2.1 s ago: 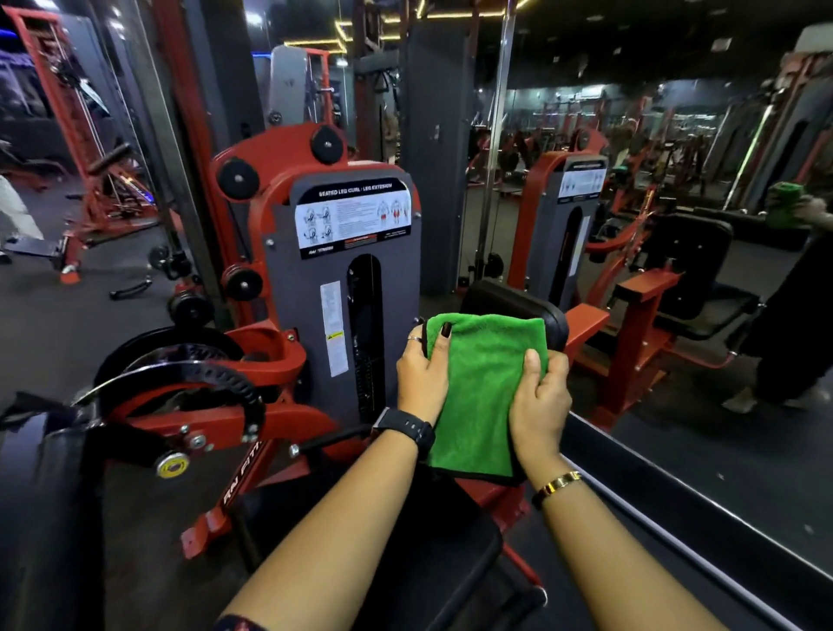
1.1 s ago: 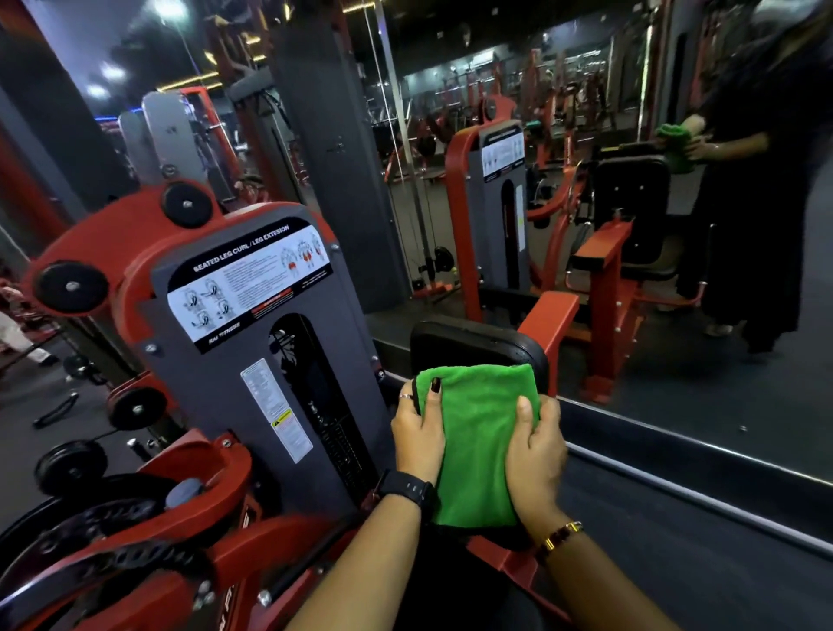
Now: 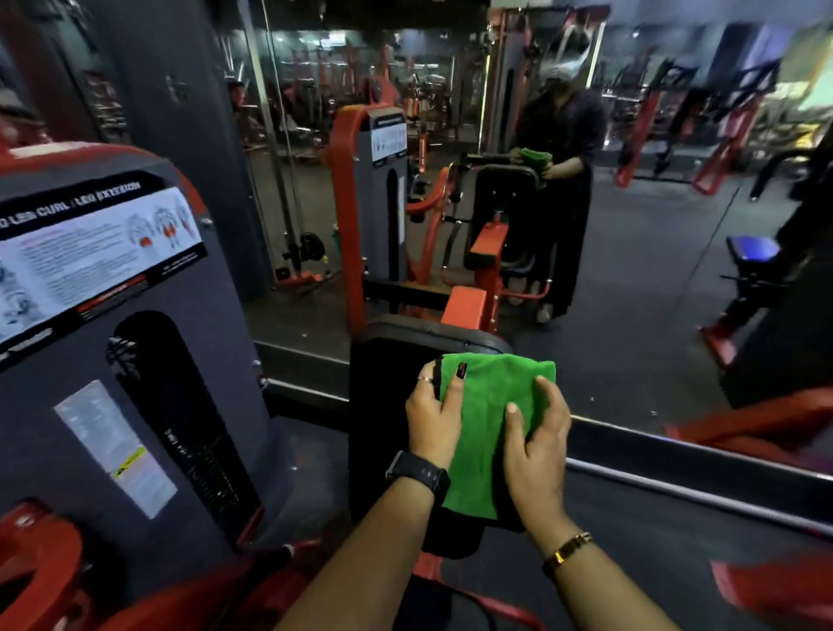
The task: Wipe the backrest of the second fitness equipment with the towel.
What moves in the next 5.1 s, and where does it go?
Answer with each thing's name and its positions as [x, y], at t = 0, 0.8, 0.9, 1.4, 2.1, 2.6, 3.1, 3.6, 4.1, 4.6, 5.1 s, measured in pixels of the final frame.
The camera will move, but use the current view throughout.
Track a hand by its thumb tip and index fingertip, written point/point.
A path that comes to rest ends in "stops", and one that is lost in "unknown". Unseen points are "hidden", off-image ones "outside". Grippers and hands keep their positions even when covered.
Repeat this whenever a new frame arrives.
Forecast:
green towel: [489, 432] [496, 387] [496, 384] [463, 411] [464, 366] [450, 407] [440, 432] [429, 444] [411, 434] [400, 428] [395, 448]
left hand: [460, 366]/[453, 361] [390, 322]/[402, 317] [389, 322]/[402, 316] [382, 327]/[398, 314] [382, 324]/[397, 315] [400, 325]/[418, 317] stops
right hand: [517, 404]/[533, 375] [462, 360]/[502, 337] [435, 366]/[489, 332] [434, 421]/[407, 382] [414, 366]/[435, 317] [418, 431]/[415, 386] [419, 440]/[392, 411] [403, 439]/[381, 414] [388, 434]/[367, 413] [369, 430]/[359, 418] [378, 468]/[348, 439]

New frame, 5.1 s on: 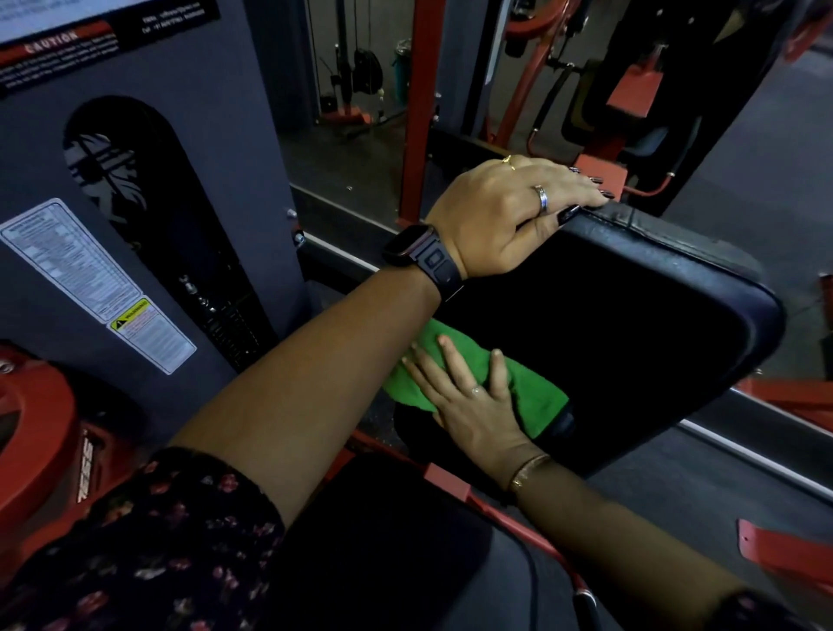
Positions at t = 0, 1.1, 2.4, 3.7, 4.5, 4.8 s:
green towel: [476, 381] [687, 278] [706, 405] [729, 406] [596, 468] [607, 462]
left hand: [560, 202]/[592, 188] [558, 200]/[589, 184] [740, 291]/[777, 269] [721, 274]/[768, 262] [717, 276]/[757, 264] [730, 279]/[767, 263]
right hand: [447, 399]/[414, 356] [597, 297]/[631, 213] [641, 393]/[761, 373] [711, 373]/[755, 363] [622, 464]/[597, 455] [629, 452]/[609, 440]

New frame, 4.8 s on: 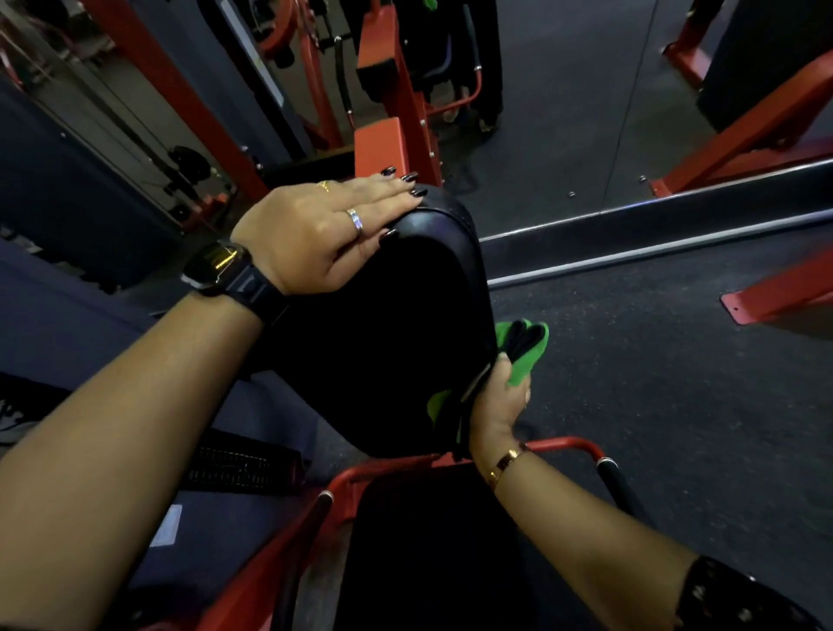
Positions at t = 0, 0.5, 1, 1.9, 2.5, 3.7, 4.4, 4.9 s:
green towel: [501, 371] [494, 425] [382, 410] [452, 224] [493, 321] [426, 362] [382, 224] [370, 257]
left hand: [385, 222]/[411, 186] [386, 225]/[415, 189] [384, 220]/[414, 184] [380, 228]/[399, 202] [383, 223]/[411, 187] [381, 224]/[410, 185] [262, 243]/[275, 220] [237, 243]/[242, 225]
right hand: [501, 356]/[501, 349] [505, 417]/[495, 421] [405, 404]/[368, 400] [415, 270]/[455, 190] [464, 337]/[506, 295] [413, 395]/[375, 370] [319, 254]/[326, 164] [325, 306]/[305, 244]

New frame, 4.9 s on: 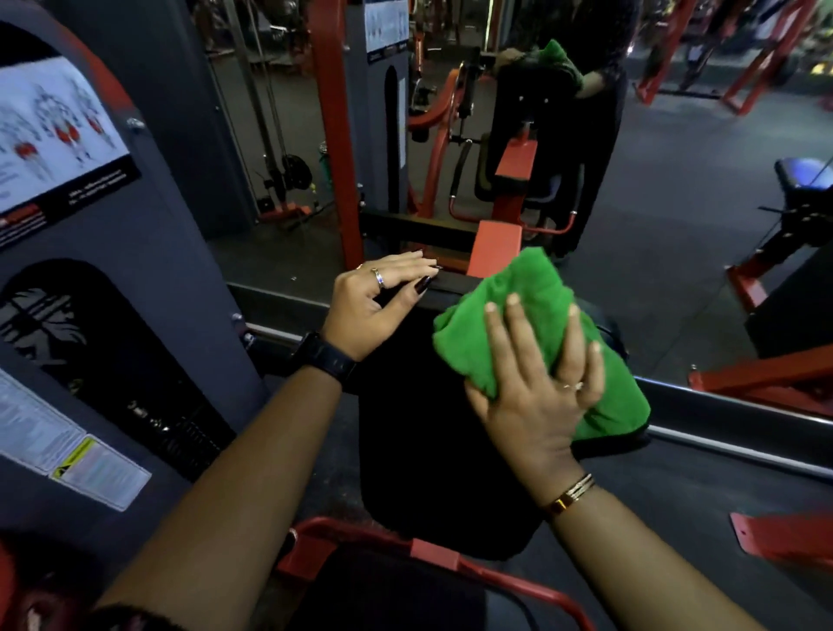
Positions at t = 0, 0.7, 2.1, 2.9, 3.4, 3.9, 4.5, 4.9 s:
green towel: [538, 345] [414, 456] hidden hidden [448, 426] [597, 337] [578, 338] [605, 352]
left hand: [419, 279]/[430, 267] [398, 310]/[400, 272] unknown
right hand: [469, 364]/[489, 309] [398, 470]/[375, 442] unknown

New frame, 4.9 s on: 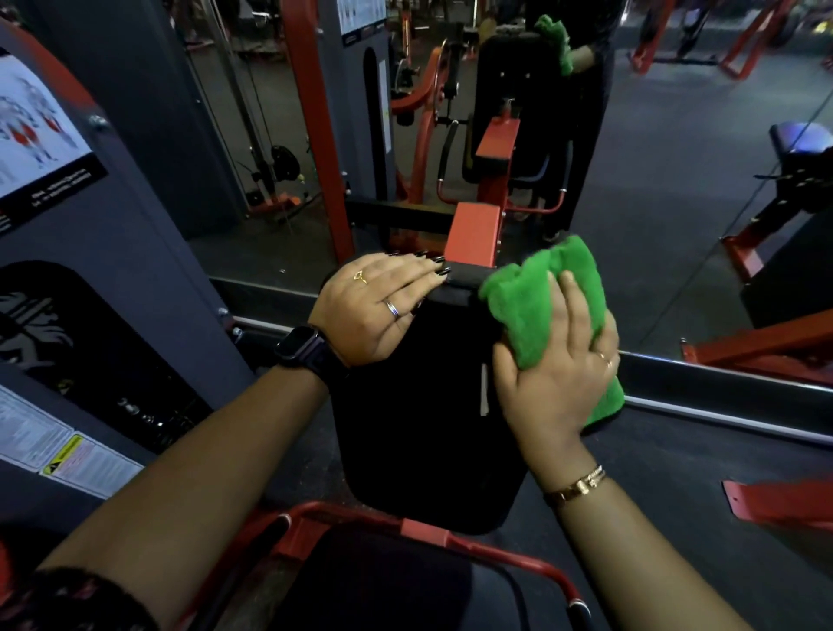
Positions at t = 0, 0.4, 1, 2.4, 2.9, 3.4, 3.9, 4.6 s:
green towel: [551, 325] [577, 375] [506, 506] [497, 506] [493, 507] [429, 535] [448, 447] [470, 418]
left hand: [412, 295]/[438, 265] [434, 295]/[466, 266] [432, 300]/[465, 267] [564, 344]/[585, 329] [569, 377]/[577, 364] [569, 379]/[577, 364] [561, 347]/[584, 341] [396, 287]/[428, 255]
right hand: [498, 334]/[559, 273] [530, 386]/[580, 363] [523, 494]/[504, 502] [513, 491]/[505, 483] [514, 492]/[507, 490] [450, 524]/[440, 502] [482, 436]/[453, 419] [446, 443]/[422, 393]

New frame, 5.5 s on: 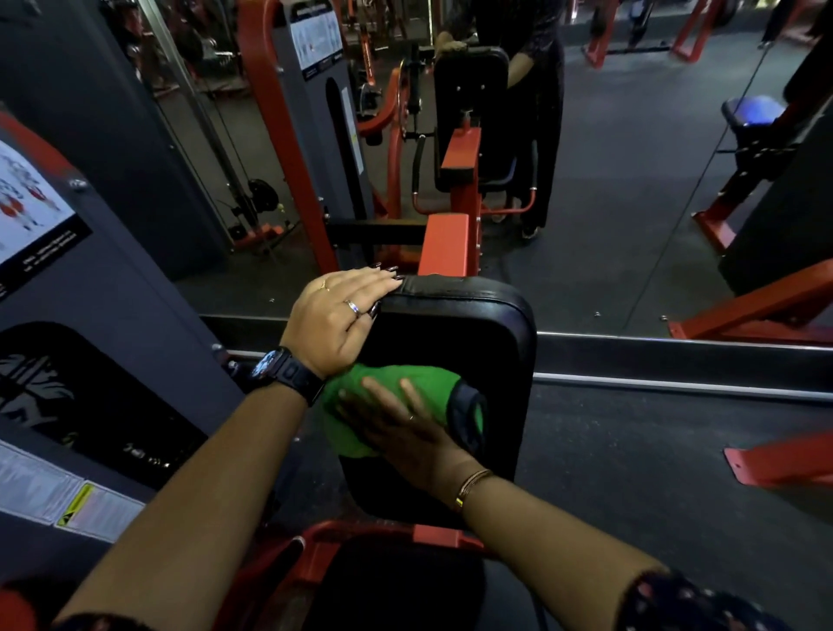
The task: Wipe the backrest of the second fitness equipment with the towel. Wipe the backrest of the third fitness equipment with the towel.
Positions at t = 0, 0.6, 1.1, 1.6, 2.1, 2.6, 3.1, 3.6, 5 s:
green towel: [397, 410] [480, 328] [526, 353] [491, 315] [531, 439] outside hidden hidden hidden
left hand: [368, 305]/[394, 274] [371, 303]/[389, 274] [393, 300]/[412, 271] [449, 303]/[462, 271] [530, 314]/[500, 264] unknown
right hand: [381, 434]/[346, 421] [434, 360]/[418, 304] [499, 405]/[533, 334] [498, 319]/[527, 234] [592, 464]/[494, 305] outside unknown

